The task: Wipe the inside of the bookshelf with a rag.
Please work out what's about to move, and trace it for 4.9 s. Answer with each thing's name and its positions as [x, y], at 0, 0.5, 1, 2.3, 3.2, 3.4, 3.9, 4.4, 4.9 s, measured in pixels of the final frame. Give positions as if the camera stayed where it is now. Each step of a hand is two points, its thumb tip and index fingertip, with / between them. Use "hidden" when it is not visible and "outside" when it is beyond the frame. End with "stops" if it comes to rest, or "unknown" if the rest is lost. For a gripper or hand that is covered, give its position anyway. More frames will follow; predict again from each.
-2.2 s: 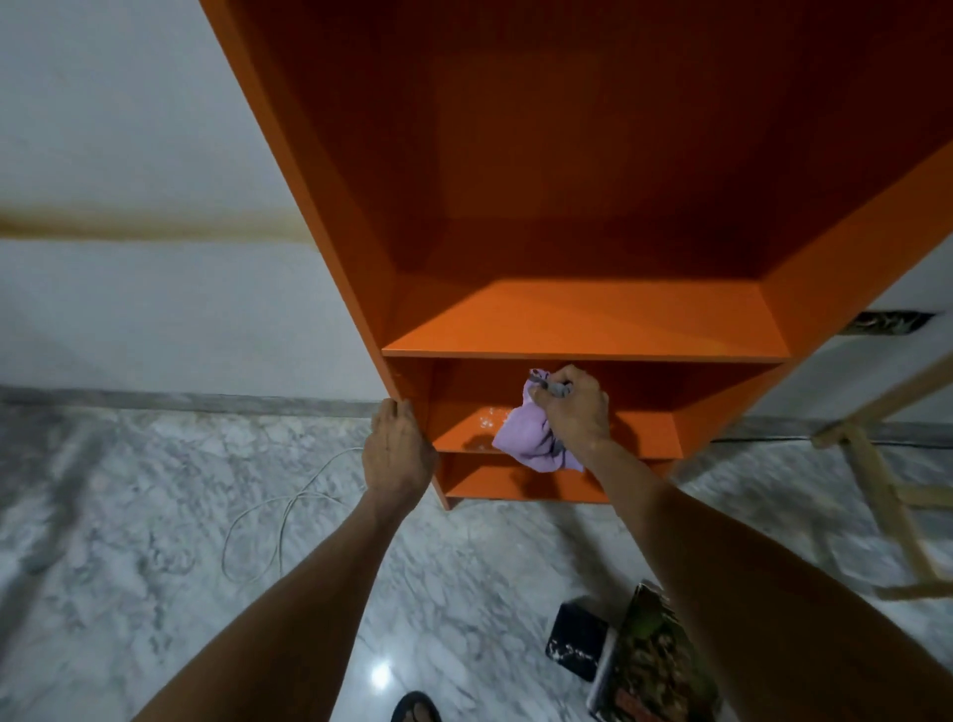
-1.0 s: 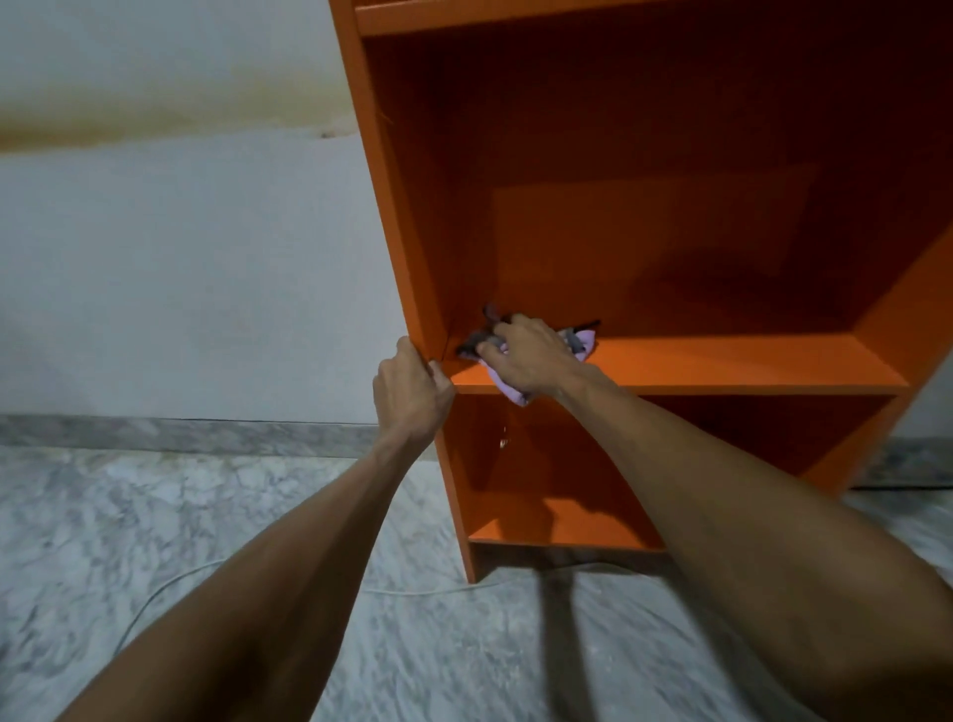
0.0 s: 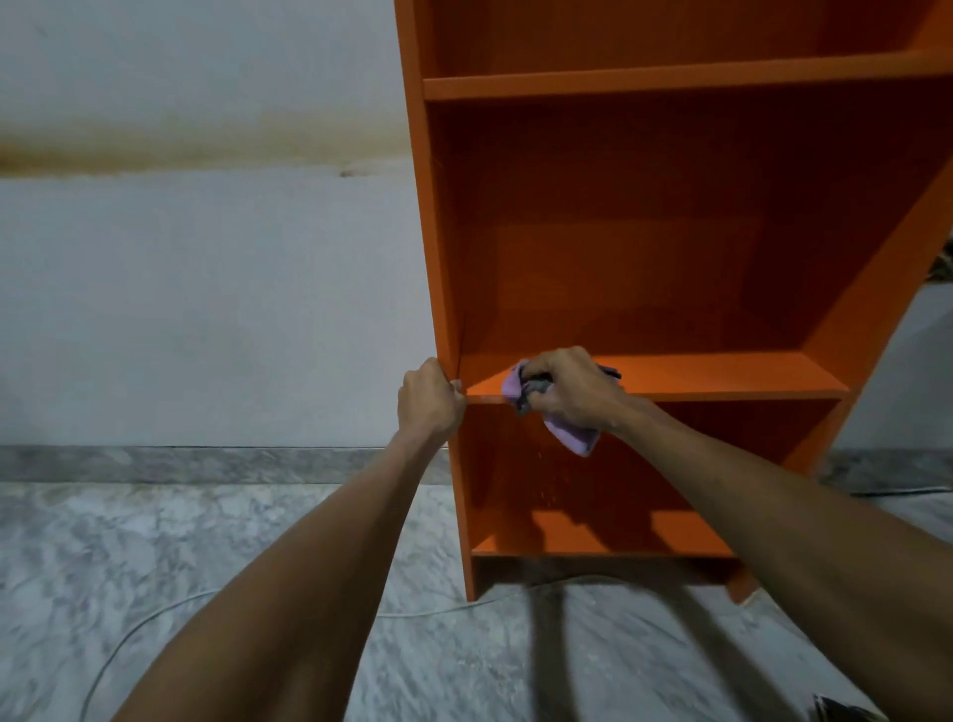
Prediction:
purple and gray rag: [554, 402] [557, 395] [706, 397] [808, 384] [717, 411] [662, 420] [578, 507] [565, 518] [496, 520]
left hand: [460, 373]/[447, 369] [491, 388]/[482, 380] [594, 400]/[598, 391] [615, 408]/[620, 369] [614, 404]/[622, 370] [609, 415]/[621, 373] [490, 499]/[493, 491] [467, 516]/[460, 513] [461, 523]/[459, 521]
right hand: [535, 396]/[520, 395] [529, 411]/[517, 392] [680, 410]/[666, 385] [810, 361]/[816, 340] [749, 380]/[753, 387] [676, 388]/[685, 392] [568, 473]/[576, 474] [561, 495]/[570, 486] [483, 534]/[484, 520]

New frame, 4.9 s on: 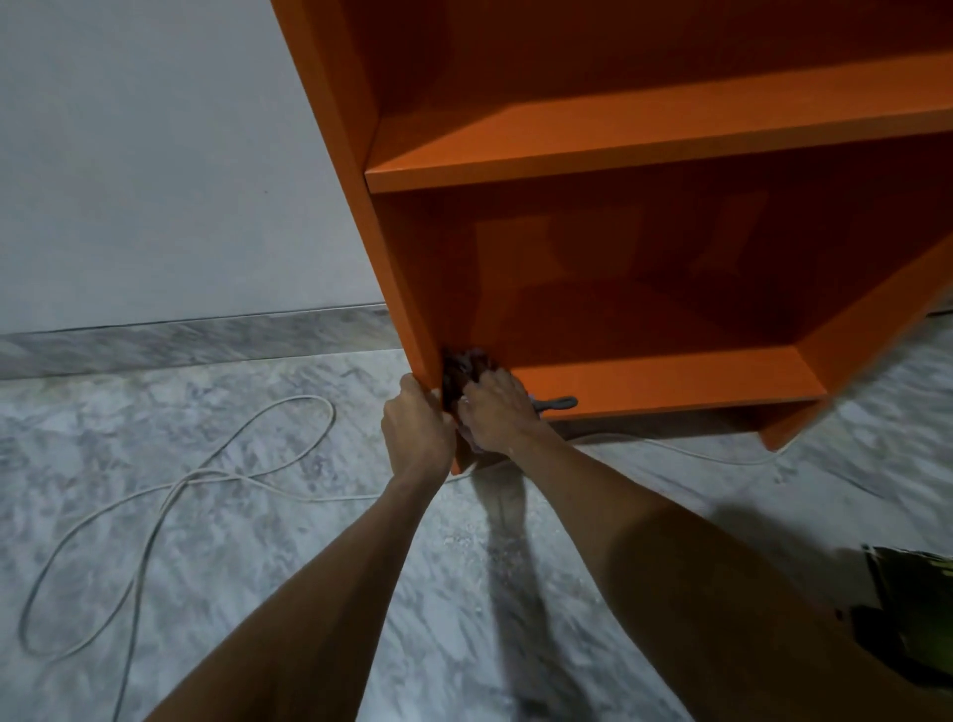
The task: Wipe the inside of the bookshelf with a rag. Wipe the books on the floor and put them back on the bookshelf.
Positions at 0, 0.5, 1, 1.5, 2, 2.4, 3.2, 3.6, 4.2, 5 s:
purple and gray rag: [476, 384] [489, 408] [658, 413] [638, 377] [670, 377] [771, 370] [700, 414] [646, 456] outside outside
Misteri magazine: [916, 613] [916, 613] [916, 613] [916, 613] [916, 613] [916, 613] [916, 613] [916, 613] [916, 613] outside
left hand: [427, 393]/[424, 390] [425, 396]/[423, 395] [574, 444]/[568, 401] [589, 450]/[575, 397] [646, 445]/[636, 390] [638, 446]/[637, 380] [641, 440]/[640, 379] [599, 466]/[603, 432] outside outside
right hand: [460, 403]/[462, 385] [486, 427]/[460, 406] [681, 442]/[644, 426] [638, 393]/[633, 376] [695, 396]/[664, 367] [782, 378]/[777, 355] [707, 402]/[707, 395] [634, 446]/[629, 427] outside outside

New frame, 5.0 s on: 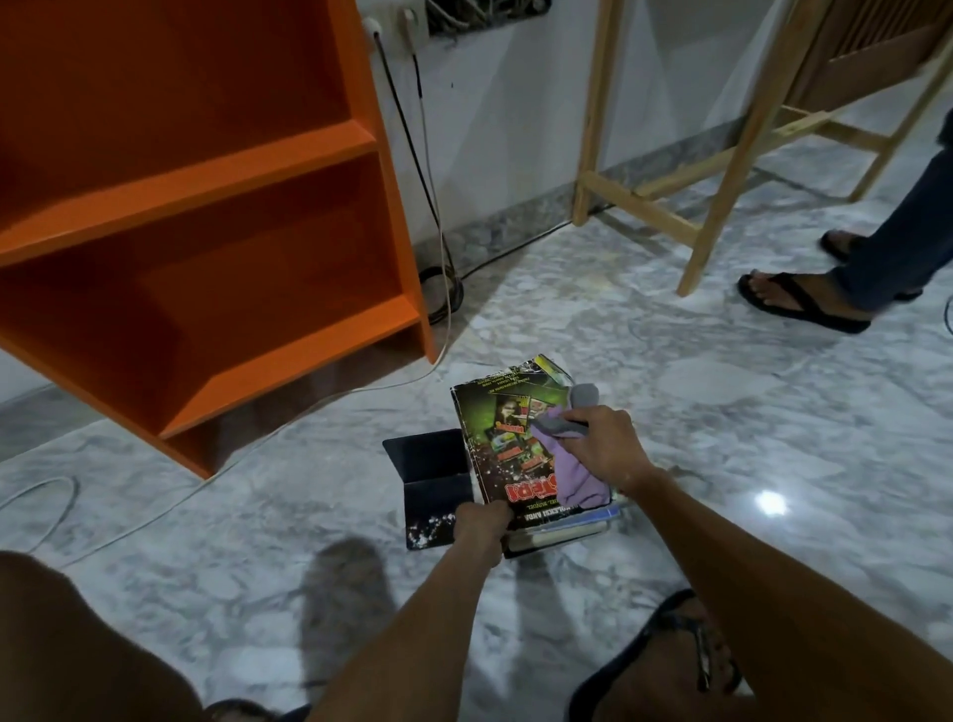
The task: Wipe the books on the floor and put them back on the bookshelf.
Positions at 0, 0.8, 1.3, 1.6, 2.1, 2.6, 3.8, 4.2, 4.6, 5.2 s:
purple and gray rag: [572, 451] [488, 298] [514, 266] [512, 165] [547, 284] [579, 141] [559, 6] [521, 143] [555, 118] [602, 81]
Misteri magazine: [524, 444] [490, 347] [451, 247] [520, 271] [492, 211] [529, 143] [468, 144] [514, 107] [503, 133] [452, 97]
left hand: [516, 523]/[510, 524] [474, 347]/[491, 346] [422, 272]/[436, 268] [472, 269]/[485, 267] [449, 230]/[462, 224] [494, 182]/[511, 177] [470, 108]/[484, 114] [490, 85]/[504, 111] [509, 79]/[513, 112] [369, 37]/[383, 77]
right hand: [562, 437]/[553, 418] [489, 305]/[484, 271] [528, 242]/[532, 236] [514, 140]/[535, 117] [574, 236]/[570, 255] [588, 136]/[564, 142] outside [505, 148]/[526, 95] [554, 77]/[521, 133] [532, 72]/[536, 42]

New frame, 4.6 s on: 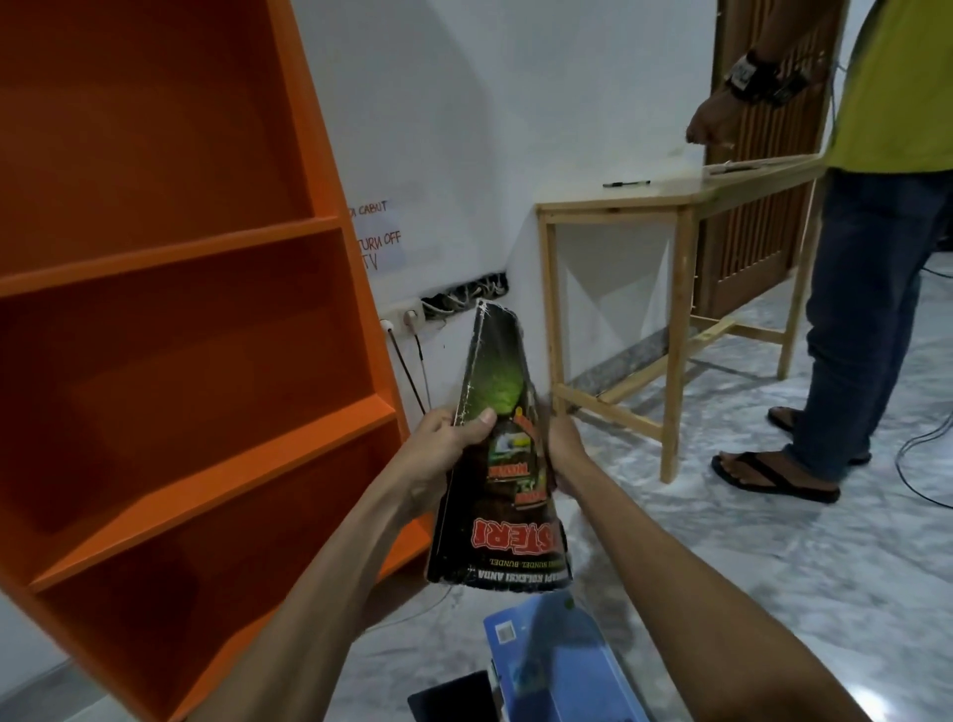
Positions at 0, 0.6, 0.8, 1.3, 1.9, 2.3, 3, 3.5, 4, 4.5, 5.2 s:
purple and gray rag: [530, 421] [556, 393] [502, 385] [485, 388] [501, 361] [539, 431] [565, 495] [530, 430] [553, 417] [356, 447] [215, 490]
Misteri magazine: [500, 454] [461, 417] [435, 401] [455, 455] [476, 450] [453, 448] [427, 437] [428, 405] [447, 467] [325, 411] [24, 406]
left hand: [499, 416]/[502, 423] [406, 389]/[412, 400] [333, 355]/[421, 380] [437, 439]/[443, 419] [441, 439]/[439, 407] [404, 433]/[399, 397] [381, 419]/[365, 374] [351, 404]/[368, 395] [388, 417]/[391, 421] [310, 370]/[324, 374] [27, 412]/[49, 405]
right hand: [523, 385]/[507, 414] [510, 394]/[509, 371] [477, 393]/[485, 398] [453, 376]/[453, 377] [486, 345]/[484, 343] [525, 410]/[536, 412] [557, 466]/[558, 471] [518, 374]/[545, 426] [501, 369]/[508, 382] [299, 472]/[348, 439] [88, 511]/[114, 478]

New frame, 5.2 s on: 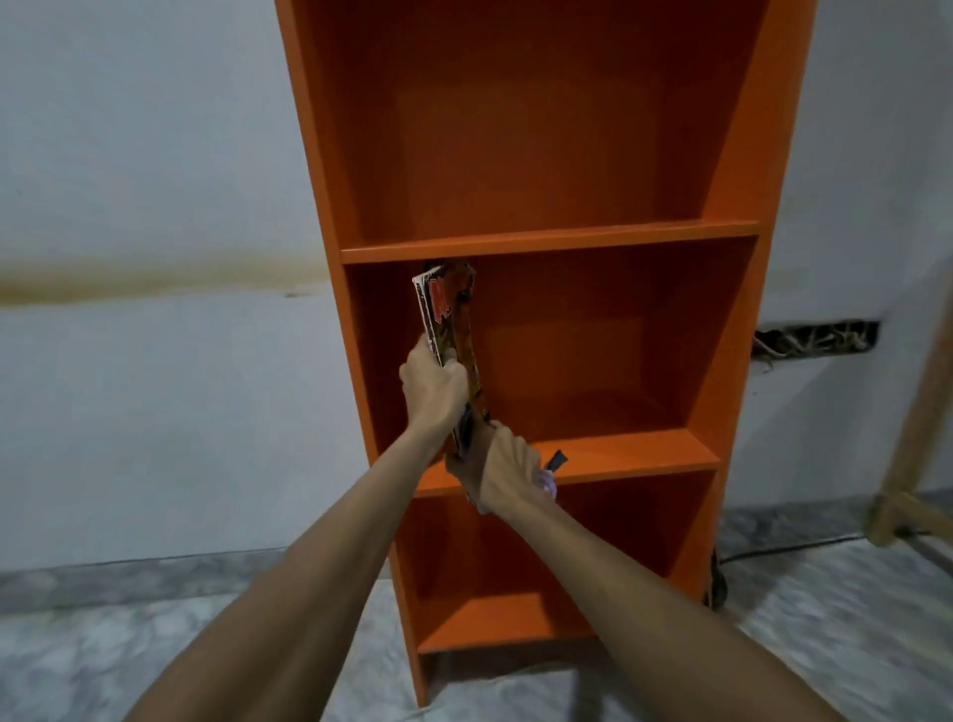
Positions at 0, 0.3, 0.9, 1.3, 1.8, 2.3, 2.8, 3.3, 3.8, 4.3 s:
purple and gray rag: [545, 481] [494, 468] [463, 483] [470, 468] [833, 695] outside outside outside [946, 631] outside
Misteri magazine: [451, 354] [405, 357] [388, 364] [393, 365] [409, 383] stops
left hand: [443, 357]/[456, 356] [401, 358]/[410, 356] [399, 393]/[400, 399] [400, 414]/[390, 411] [704, 630]/[673, 612] outside outside outside outside [930, 636]/[946, 576]
right hand: [451, 456]/[470, 433] [410, 438]/[421, 425] [396, 464]/[418, 449] [451, 482]/[464, 448] [786, 677]/[819, 682] outside outside outside outside outside

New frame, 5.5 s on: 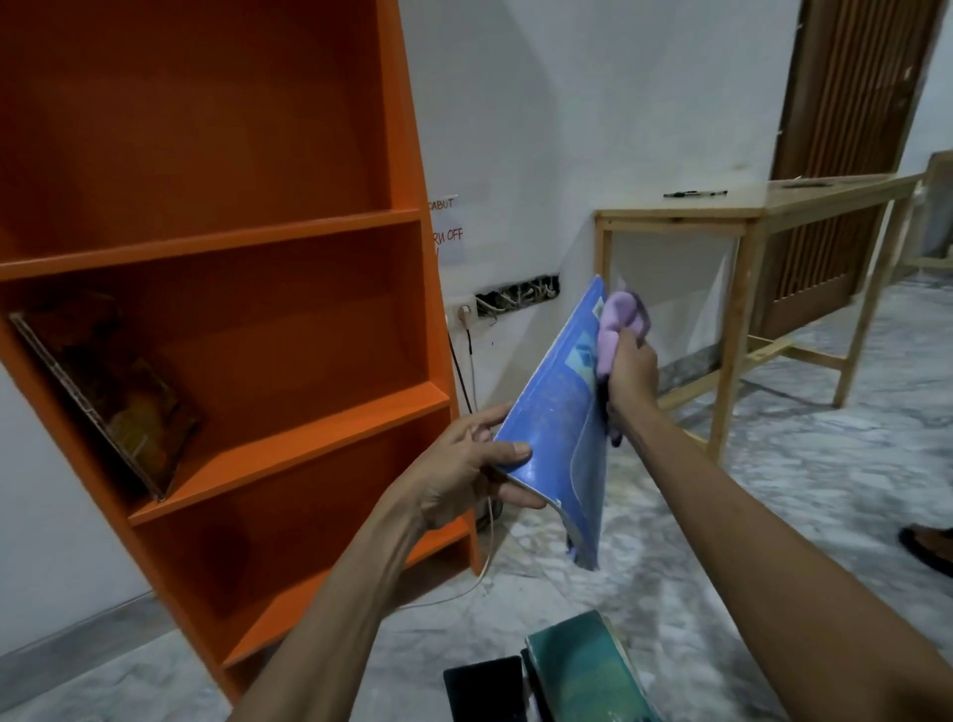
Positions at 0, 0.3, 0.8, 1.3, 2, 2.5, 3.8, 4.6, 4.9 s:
purple and gray rag: [618, 330] [564, 471] [597, 401] [526, 451] [565, 401] [485, 381] [567, 457] [500, 356] [338, 426]
blue math textbook: [566, 424] [573, 341] [545, 387] [462, 445] [498, 443] [557, 439] [481, 390] [372, 412] [254, 368]
left hand: [533, 455]/[550, 414] [506, 394]/[512, 351] [449, 374]/[464, 418] [422, 450]/[450, 435] [444, 472]/[458, 424] [478, 459]/[492, 410] [445, 429]/[431, 382] [346, 359]/[353, 366] [269, 335]/[277, 341]
right hand: [621, 335]/[607, 347] [618, 390]/[596, 378] [560, 388]/[563, 384] [512, 475]/[505, 439] [565, 408]/[564, 403] [485, 380]/[482, 381] [549, 387]/[526, 405] [463, 332]/[491, 365] [292, 448]/[334, 378]

